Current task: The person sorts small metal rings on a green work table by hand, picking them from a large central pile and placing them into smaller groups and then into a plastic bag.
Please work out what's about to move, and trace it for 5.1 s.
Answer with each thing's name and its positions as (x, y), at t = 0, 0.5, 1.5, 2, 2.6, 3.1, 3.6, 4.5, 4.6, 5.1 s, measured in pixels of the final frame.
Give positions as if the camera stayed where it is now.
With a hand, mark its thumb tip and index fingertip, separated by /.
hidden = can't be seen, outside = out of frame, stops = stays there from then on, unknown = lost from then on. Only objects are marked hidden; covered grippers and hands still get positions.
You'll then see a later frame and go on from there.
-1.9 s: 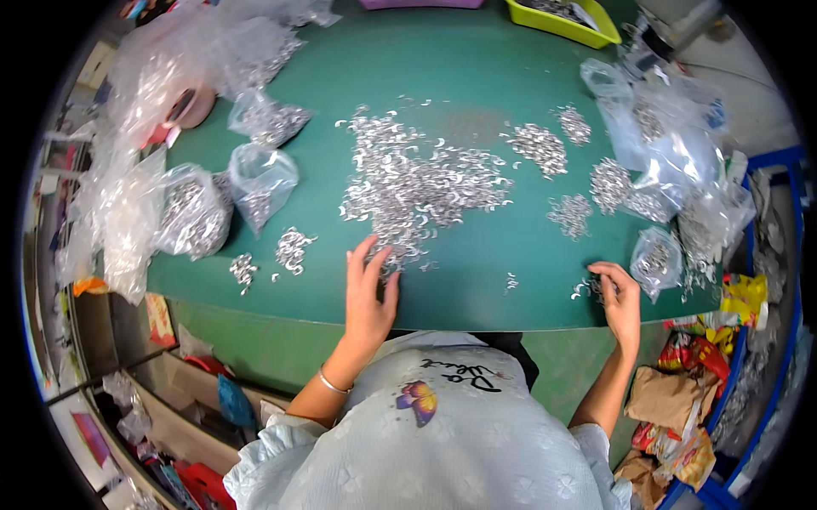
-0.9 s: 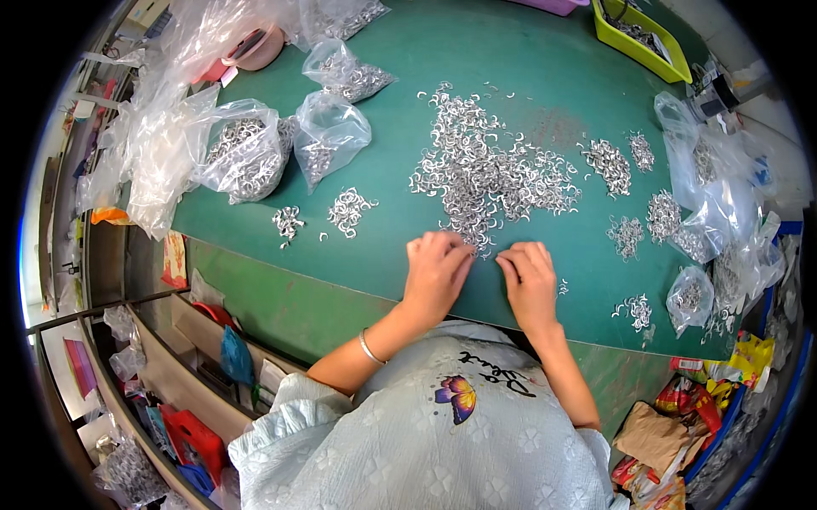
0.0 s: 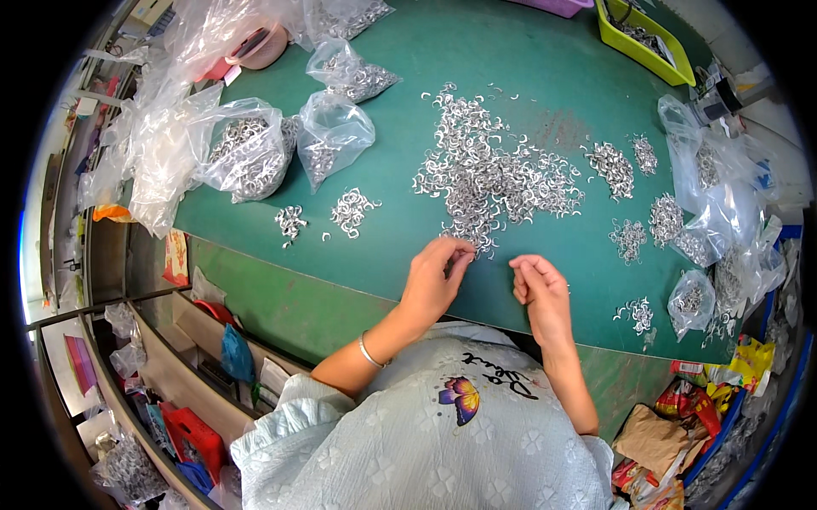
small bunch of silver metal rings: (484, 250) (489, 256) (501, 264) stops
left hand: (467, 256)/(470, 248) (451, 258)/(456, 247) (477, 269)/(484, 254) (476, 274)/(485, 256) (480, 272)/(498, 248) (473, 273)/(475, 263) (470, 290)/(470, 281) (479, 298)/(477, 287) stops
right hand: (518, 267)/(507, 264) (503, 264)/(504, 249) (523, 268)/(509, 251) (539, 275)/(527, 259) (529, 268)/(522, 258) (522, 275)/(523, 264) (525, 283)/(531, 271) (518, 299)/(524, 287) (514, 301)/(520, 287) (516, 293)/(521, 287)

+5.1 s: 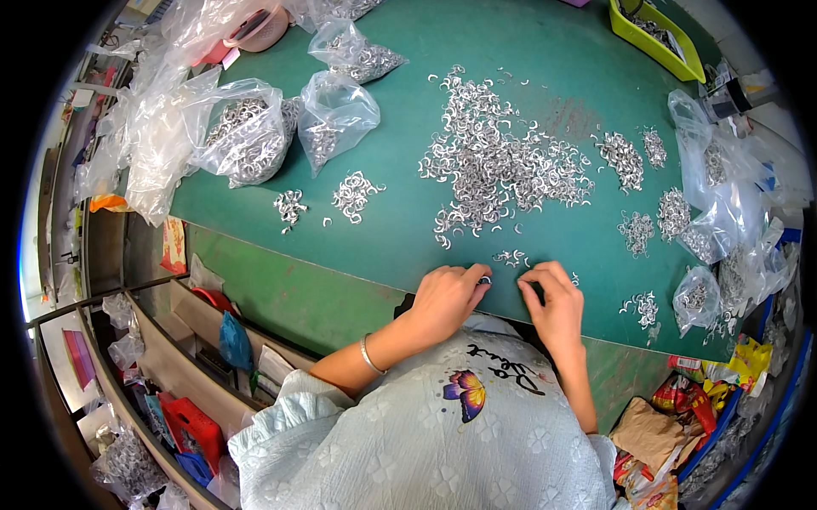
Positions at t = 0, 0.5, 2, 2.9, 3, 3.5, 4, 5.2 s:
left hand: (485, 287)/(484, 274) (504, 290)/(508, 281) (478, 268)/(487, 248) (493, 275)/(501, 258) (497, 277)/(506, 262) (513, 296)/(525, 281) (527, 296)/(531, 289) (625, 251)/(636, 242)
right hand: (522, 283)/(528, 277) (537, 296)/(545, 288) (533, 276)/(537, 269) (544, 291)/(548, 278) (534, 297)/(541, 283) (555, 282)/(560, 280) (636, 267)/(637, 261) (660, 264)/(665, 231)

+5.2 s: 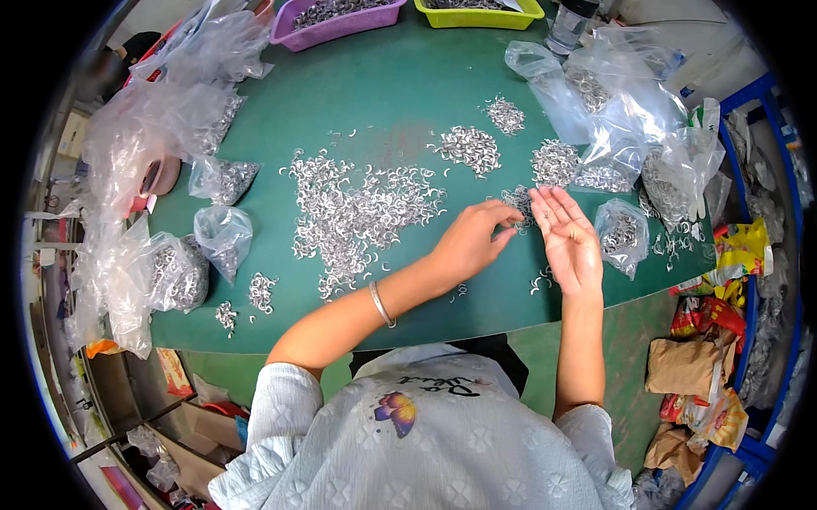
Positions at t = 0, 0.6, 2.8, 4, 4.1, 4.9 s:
left hand: (509, 232)/(518, 218) (387, 296)/(386, 276) (374, 299)/(374, 284) (480, 267)/(487, 246) (482, 289)/(489, 268) (381, 314)/(377, 296)
right hand: (555, 225)/(549, 190) (523, 244)/(511, 231) (422, 294)/(415, 284) (549, 286)/(548, 279) (543, 288)/(544, 280) (543, 222)/(544, 213)

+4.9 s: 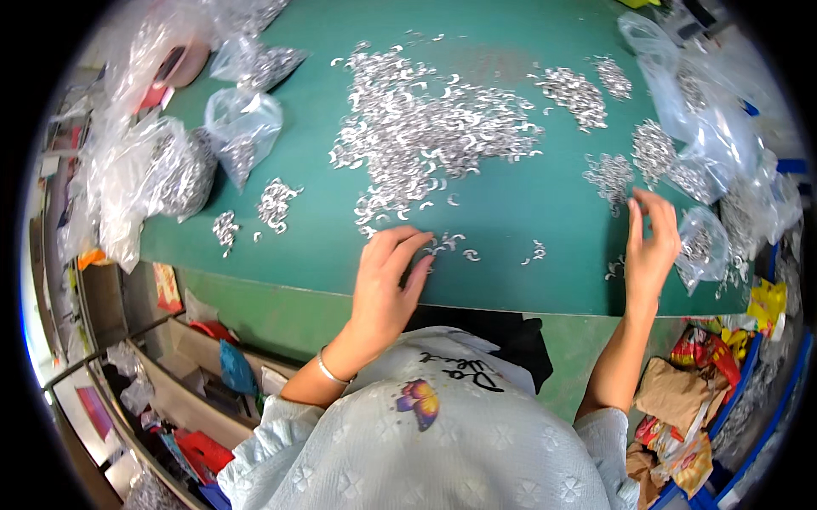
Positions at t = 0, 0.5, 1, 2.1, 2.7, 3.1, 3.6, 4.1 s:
left hand: (427, 260)/(430, 235) (449, 259)/(451, 242) (444, 260)/(446, 244) (475, 317)/(503, 324) (475, 322)/(500, 324) (468, 301)/(503, 313) (622, 239)/(623, 237) (555, 253)/(575, 231)
right hand: (634, 204)/(638, 194) (475, 246)/(475, 229) (483, 266)/(484, 248) (488, 275)/(492, 267) (483, 262)/(487, 242) (490, 335)/(489, 314) (646, 298)/(653, 282) (574, 290)/(595, 255)

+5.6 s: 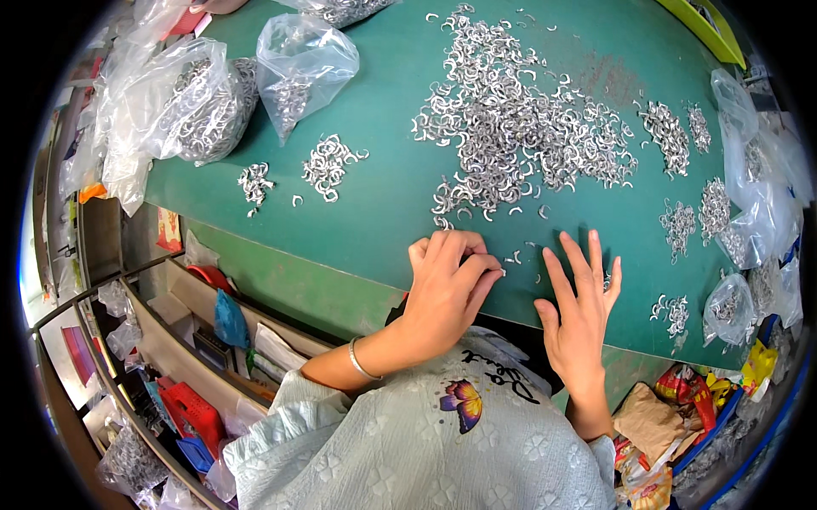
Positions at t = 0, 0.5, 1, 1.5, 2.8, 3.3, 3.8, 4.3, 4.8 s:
small bunch of silver metal rings: (509, 261) (481, 266) (484, 263) (495, 286) hidden hidden hidden hidden hidden
left hand: (492, 276)/(495, 265) (451, 249)/(457, 234) (472, 279)/(475, 264) (489, 295)/(493, 282) (486, 284)/(503, 251) (521, 278)/(545, 263) (559, 283)/(592, 273) (460, 257)/(467, 229) (505, 273)/(525, 240)
right hand: (526, 304)/(541, 254) (515, 304)/(520, 255) (514, 333)/(521, 278) (521, 329)/(531, 282) (564, 348)/(601, 304) (553, 344)/(587, 301) (587, 333)/(634, 295) (537, 327)/(573, 266) (540, 316)/(578, 261)

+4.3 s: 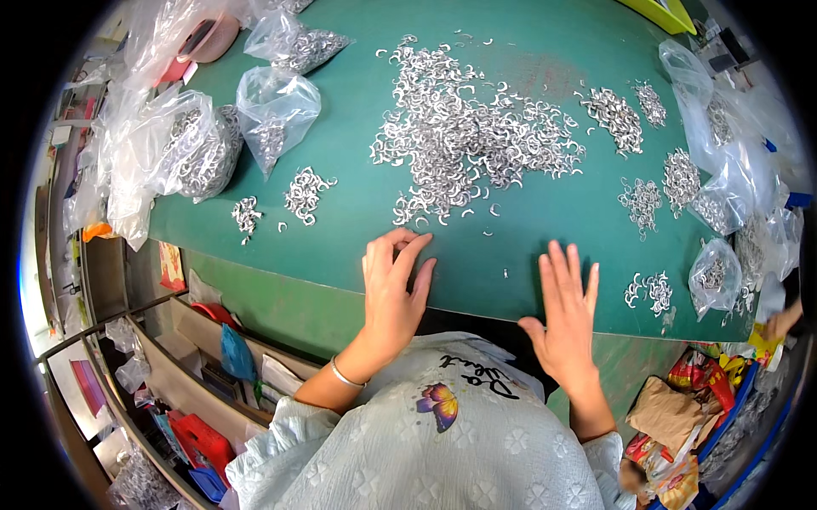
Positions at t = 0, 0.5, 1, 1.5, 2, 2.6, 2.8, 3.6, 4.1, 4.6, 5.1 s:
handful of silver metal rings: (449, 200) (449, 200) (449, 200) (470, 242) (452, 232) (471, 249) (471, 250) (469, 252) (472, 252) (456, 243) (456, 243)
single curved metal ring: hidden hidden hidden hidden hidden hidden hidden (503, 260) (511, 270) (503, 288) hidden
left hand: (429, 264)/(429, 236) (473, 274)/(485, 239) (488, 290)/(514, 254) (409, 242)/(416, 215) (457, 290)/(469, 262) (458, 288)/(464, 264) (459, 285)/(462, 264) (472, 279)/(476, 265) (474, 269)/(480, 255) (488, 295)/(494, 279) (456, 259)/(457, 240)
right hand: (514, 323)/(537, 258) (517, 312)/(543, 254) (510, 282)/(523, 226) (472, 318)/(470, 251) (477, 319)/(485, 248) (488, 345)/(494, 276) (502, 326)/(509, 263) (511, 268)/(510, 254) (515, 275)/(518, 267) (504, 291)/(508, 283) (502, 263)/(503, 250)

